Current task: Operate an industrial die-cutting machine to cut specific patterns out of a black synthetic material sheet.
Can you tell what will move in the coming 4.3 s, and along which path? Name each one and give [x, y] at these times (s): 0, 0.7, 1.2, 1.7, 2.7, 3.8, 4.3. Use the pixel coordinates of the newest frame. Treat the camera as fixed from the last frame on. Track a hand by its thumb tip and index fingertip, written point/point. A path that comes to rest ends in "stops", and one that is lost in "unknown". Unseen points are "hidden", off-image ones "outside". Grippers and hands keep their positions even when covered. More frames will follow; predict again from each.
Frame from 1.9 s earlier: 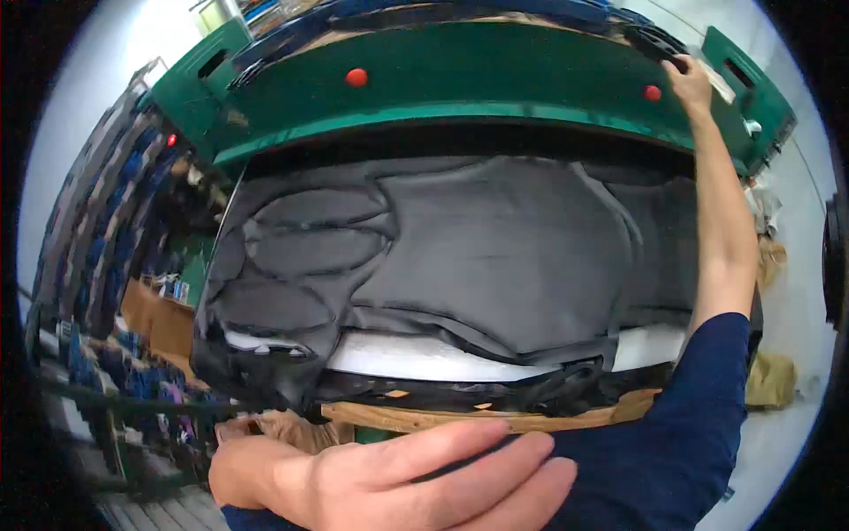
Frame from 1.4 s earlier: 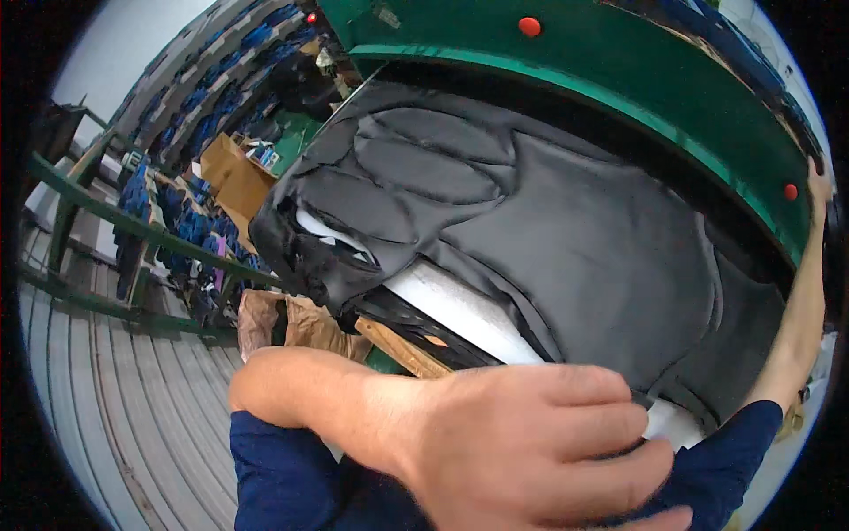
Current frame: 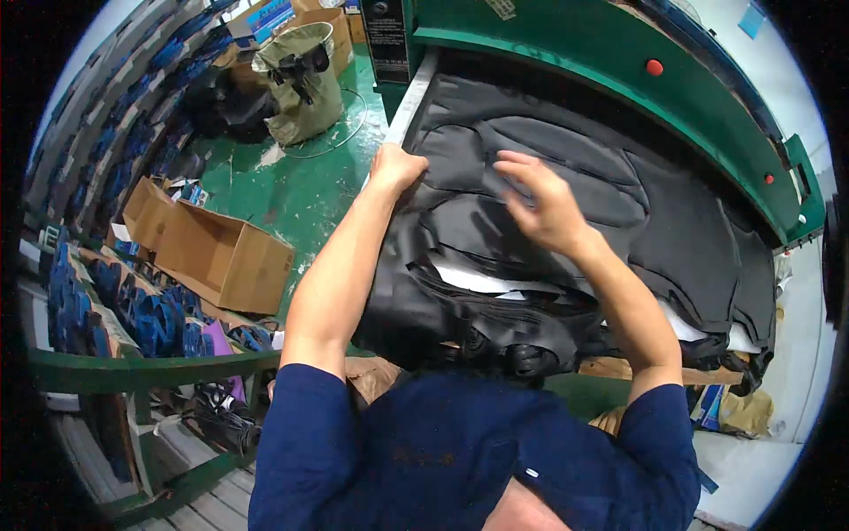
stack of rounded black fabric cutouts: [454, 157] [457, 145] [452, 147] [471, 140] [603, 303] [700, 333] [685, 326]
left hand: [424, 164]/[400, 161] [430, 159]/[422, 164] [416, 137]/[434, 153] [424, 146]/[407, 124] [575, 283]/[590, 222] [696, 336]/[683, 304] [678, 331]/[666, 302]
right hand: [509, 192]/[501, 166] [440, 183]/[445, 151] [437, 173]/[452, 142] [472, 151]/[477, 134] [588, 321]/[600, 276] [702, 347]/[694, 328] [690, 329]/[682, 324]

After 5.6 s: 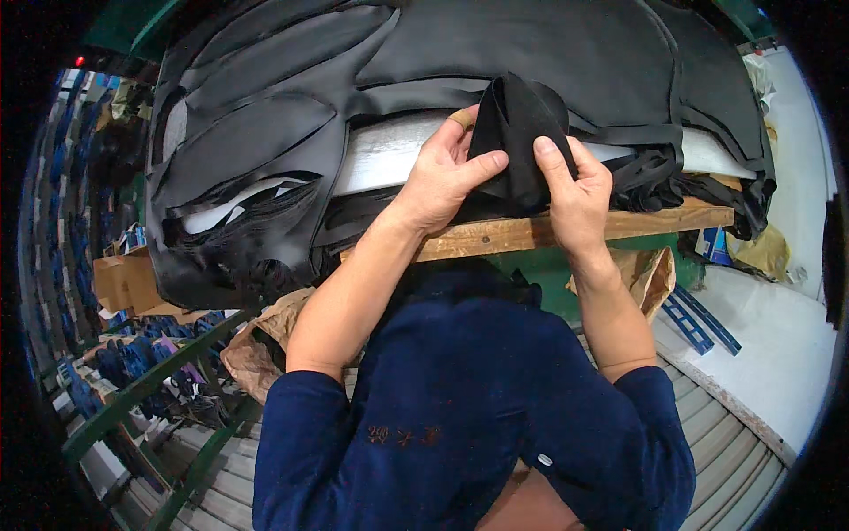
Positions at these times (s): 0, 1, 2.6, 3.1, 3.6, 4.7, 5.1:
stack of rounded black fabric cutouts: [523, 139] [519, 134] [560, 120] [561, 116] [617, 111] [548, 130] [612, 135]
single black fabric offcut: hidden hidden [494, 131] [497, 132] [505, 133] [500, 115] [425, 118]
left hand: [503, 156]/[494, 111] [498, 160]/[477, 107] [492, 169]/[473, 103] [491, 136]/[482, 157] [471, 107]/[485, 109] [466, 90]/[507, 91] [355, 98]/[394, 74]
right hand: [540, 143]/[528, 126] [522, 151]/[526, 125] [576, 122]/[570, 106] [568, 125]/[566, 105] [632, 115]/[629, 97] [535, 163]/[558, 119] [595, 162]/[611, 139]

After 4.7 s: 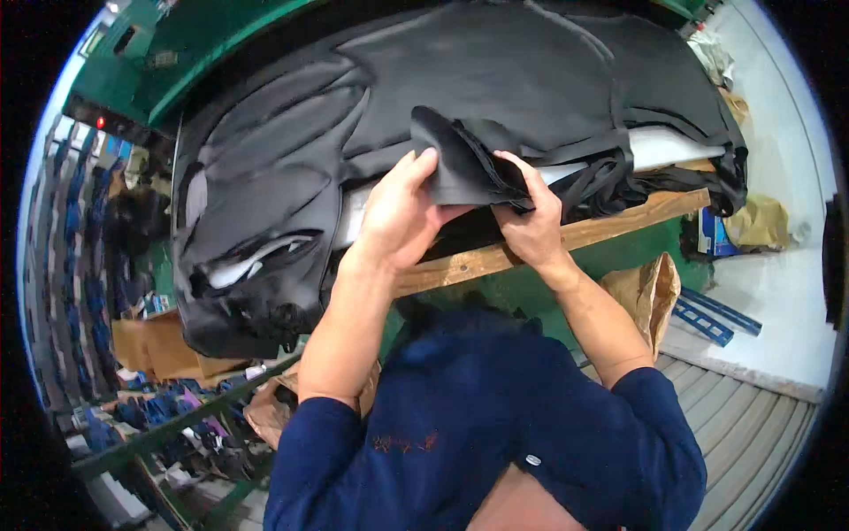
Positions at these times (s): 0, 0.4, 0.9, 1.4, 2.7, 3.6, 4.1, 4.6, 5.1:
stack of rounded black fabric cutouts: [499, 166] [552, 154] [715, 254] [688, 298] hidden hidden hidden hidden hidden
single black fabric offcut: [451, 162] [353, 185] [330, 208] [310, 203] [492, 233] [315, 254] [278, 270] [233, 255] [137, 135]
left hand: [420, 148]/[453, 141] [339, 166]/[366, 145] [392, 189]/[410, 177] [396, 186]/[409, 177] [357, 352]/[372, 343] [200, 331]/[195, 317] [163, 289]/[159, 282] [86, 285]/[80, 286] [137, 219]/[134, 218]
right hand: [496, 196]/[503, 155] [543, 182]/[553, 159] [713, 265]/[723, 252] [676, 302]/[690, 305] [411, 322]/[389, 275] [225, 334]/[198, 335] [208, 305]/[184, 293] [233, 251]/[221, 237] [234, 246]/[226, 238]

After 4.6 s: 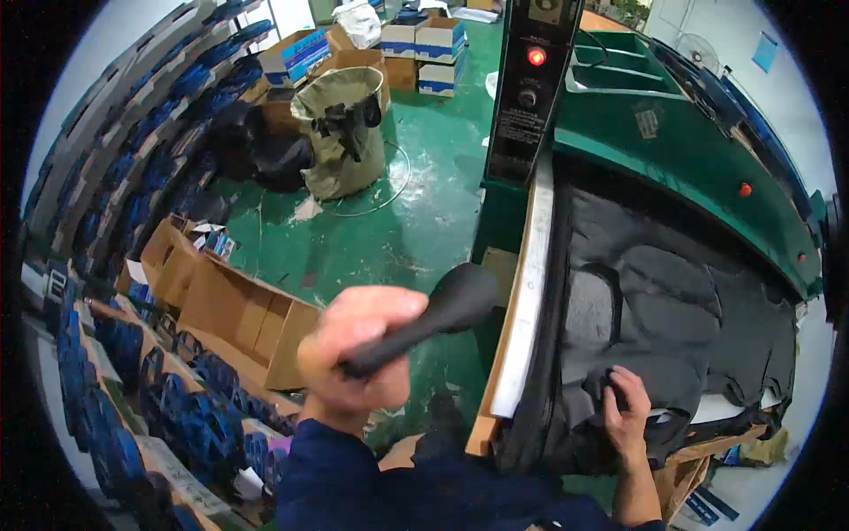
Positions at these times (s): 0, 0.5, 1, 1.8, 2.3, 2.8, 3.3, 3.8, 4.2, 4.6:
single black fabric offcut: [431, 316] [351, 75] [360, 90] [375, 114] [375, 114] [375, 114] [376, 114] hidden hidden hidden
bunch of black fabric scraps: [350, 125] [350, 125] [350, 125] [350, 125] [350, 125] [350, 125] [364, 152] [340, 119] [346, 130] [346, 130]
left hand: [409, 311]/[393, 302] [359, 187]/[343, 176] [378, 355]/[373, 350] [332, 348]/[333, 347] [314, 320]/[315, 322] [289, 238]/[289, 242] [330, 139]/[332, 155] [324, 82]/[332, 85] [309, 140]/[311, 144] [339, 159]/[343, 163]
right hand: [612, 392]/[617, 377] [609, 385]/[612, 376] [616, 375]/[617, 368] [412, 255]/[417, 228] [351, 166]/[366, 156] [376, 131]/[382, 149] [377, 141]/[377, 144] [318, 84]/[324, 86] [324, 144]/[332, 146] [344, 169]/[356, 169]

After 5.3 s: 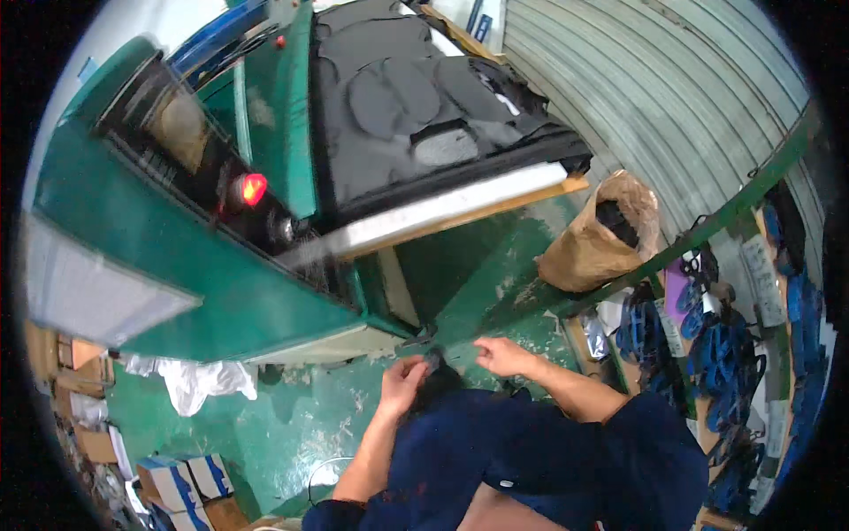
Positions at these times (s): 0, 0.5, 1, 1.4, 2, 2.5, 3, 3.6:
left hand: [422, 364]/[421, 358] [496, 189]/[493, 174] [481, 169]/[472, 162] [477, 163]/[469, 159] [523, 114]/[510, 118] [508, 125]/[492, 145] [520, 134]/[516, 148] [526, 136]/[519, 138]
right hand: [479, 361]/[475, 344] [535, 281]/[533, 277] [573, 198]/[574, 200] [546, 95]/[535, 87] [474, 121]/[454, 112] [479, 118]/[459, 115] [500, 129]/[486, 135] [504, 129]/[491, 142]

